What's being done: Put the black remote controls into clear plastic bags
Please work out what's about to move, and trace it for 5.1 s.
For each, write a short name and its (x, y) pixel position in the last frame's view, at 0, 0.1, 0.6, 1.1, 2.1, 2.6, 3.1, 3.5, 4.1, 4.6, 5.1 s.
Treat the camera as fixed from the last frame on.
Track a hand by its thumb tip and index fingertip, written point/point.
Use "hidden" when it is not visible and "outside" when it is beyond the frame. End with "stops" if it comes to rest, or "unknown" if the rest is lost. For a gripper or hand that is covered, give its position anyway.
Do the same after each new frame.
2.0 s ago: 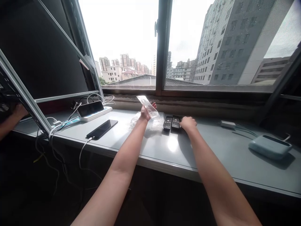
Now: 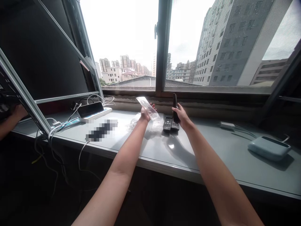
black remote control: (175, 108) (173, 107) (176, 105) (178, 109) (154, 117) (154, 117) (154, 117) (155, 115) (150, 114) (158, 111) (154, 113)
clear plastic bag: (148, 108) (148, 108) (145, 108) (145, 109) (131, 112) (134, 110) (139, 108) (138, 106) (141, 107) (151, 104) (147, 107)
left hand: (142, 105)/(151, 102) (142, 105)/(151, 102) (140, 107)/(148, 103) (140, 107)/(148, 103) (129, 111)/(136, 104) (129, 109)/(136, 104) (134, 106)/(141, 103) (134, 105)/(141, 102) (138, 102)/(145, 101) (157, 102)/(160, 103) (146, 101)/(151, 102)
right hand: (173, 108)/(174, 104) (170, 108)/(176, 102) (173, 105)/(176, 105) (180, 111)/(176, 109) (158, 125)/(156, 118) (159, 125)/(156, 117) (158, 126)/(156, 118) (156, 124)/(157, 116) (151, 123)/(154, 116) (154, 116)/(162, 110) (152, 120)/(155, 116)

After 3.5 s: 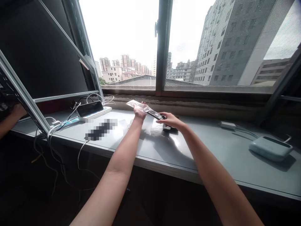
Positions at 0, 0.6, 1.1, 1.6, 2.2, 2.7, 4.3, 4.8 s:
black remote control: (155, 114) (150, 113) (158, 110) (154, 112) (151, 115) (152, 108) (149, 113) (151, 112)
clear plastic bag: (138, 105) (141, 106) (151, 103) (147, 106) (146, 107) (150, 105) (148, 112) (151, 111)
left hand: (134, 104)/(141, 101) (138, 102)/(145, 101) (157, 101)/(160, 102) (145, 101)/(151, 101) (140, 101)/(147, 99) (145, 100)/(154, 98) (140, 106)/(148, 103) (148, 106)/(151, 101)
right hand: (156, 123)/(157, 115) (151, 122)/(153, 115) (154, 116)/(162, 109) (152, 119)/(155, 116) (154, 127)/(150, 110) (154, 118)/(156, 107) (152, 120)/(152, 114) (157, 119)/(155, 112)

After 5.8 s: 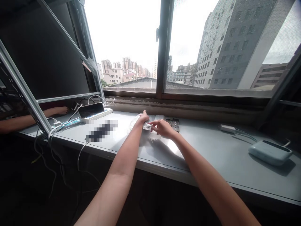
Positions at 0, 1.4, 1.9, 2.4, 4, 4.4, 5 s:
black remote control: (147, 126) hidden hidden hidden (139, 122) stops
clear plastic bag: (146, 125) (136, 122) stops
clear plastic bag: hidden (157, 125) (162, 112) (150, 109) (154, 109) (152, 111) (148, 110)
left hand: (150, 115)/(145, 111) (152, 122)/(154, 118) (158, 105)/(165, 114) (143, 104)/(156, 103) unknown
right hand: (152, 127)/(146, 126) (159, 121)/(158, 124) (165, 112)/(162, 111) (157, 116)/(154, 115) (166, 116)/(158, 110) (166, 116)/(157, 107) (165, 118)/(155, 113)

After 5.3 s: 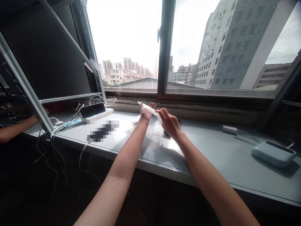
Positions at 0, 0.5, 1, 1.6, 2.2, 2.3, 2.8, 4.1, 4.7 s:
black remote control: hidden hidden hidden hidden hidden hidden (174, 127) (178, 111) (178, 117)
clear plastic bag: (150, 109) (152, 108) (156, 108) (160, 107) (156, 108) (155, 109) (149, 112) stops
left hand: (140, 103)/(147, 102) (145, 103)/(155, 101) (153, 105)/(162, 104) (155, 103)/(166, 102) (153, 105)/(163, 103) (151, 106)/(162, 104) (143, 107)/(152, 103) stops
right hand: (166, 118)/(156, 111) (168, 116)/(159, 111) (168, 117)/(160, 110) (170, 116)/(164, 108) (168, 117)/(162, 109) (167, 118)/(161, 110) (172, 123)/(175, 119) (180, 111)/(176, 110) (177, 113)/(178, 110)

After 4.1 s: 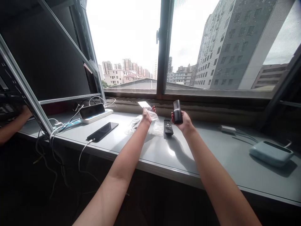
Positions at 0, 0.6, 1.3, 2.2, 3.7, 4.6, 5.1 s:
black remote control: (177, 112) (178, 117) (178, 109) (181, 112) (157, 115) stops
clear plastic bag: (148, 110) (149, 110) (149, 110) (149, 110) (136, 113) (138, 113) (139, 113)
left hand: (144, 107)/(152, 105) (144, 107)/(152, 105) (145, 107)/(152, 105) (145, 107)/(152, 105) (130, 109)/(138, 105) stops
right hand: (179, 111)/(176, 110) (176, 114)/(177, 111) (174, 111)/(181, 106) (184, 105)/(181, 111) (161, 120)/(161, 114) stops

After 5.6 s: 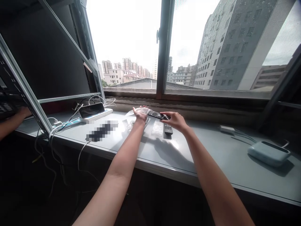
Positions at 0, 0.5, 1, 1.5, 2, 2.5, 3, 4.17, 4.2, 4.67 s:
black remote control: (158, 116) (158, 116) (159, 115) (165, 114) (156, 119) (156, 121) (154, 118) (155, 114) stops
clear plastic bag: (138, 112) (141, 111) (145, 110) (151, 105) (148, 109) (145, 112) (144, 112) (152, 111) stops
right hand: (161, 121)/(160, 114) (160, 121)/(160, 114) (159, 119)/(163, 108) (163, 116)/(164, 110) (156, 124)/(157, 118) (162, 132)/(155, 114) (159, 126)/(158, 112) (157, 123)/(156, 115) stops

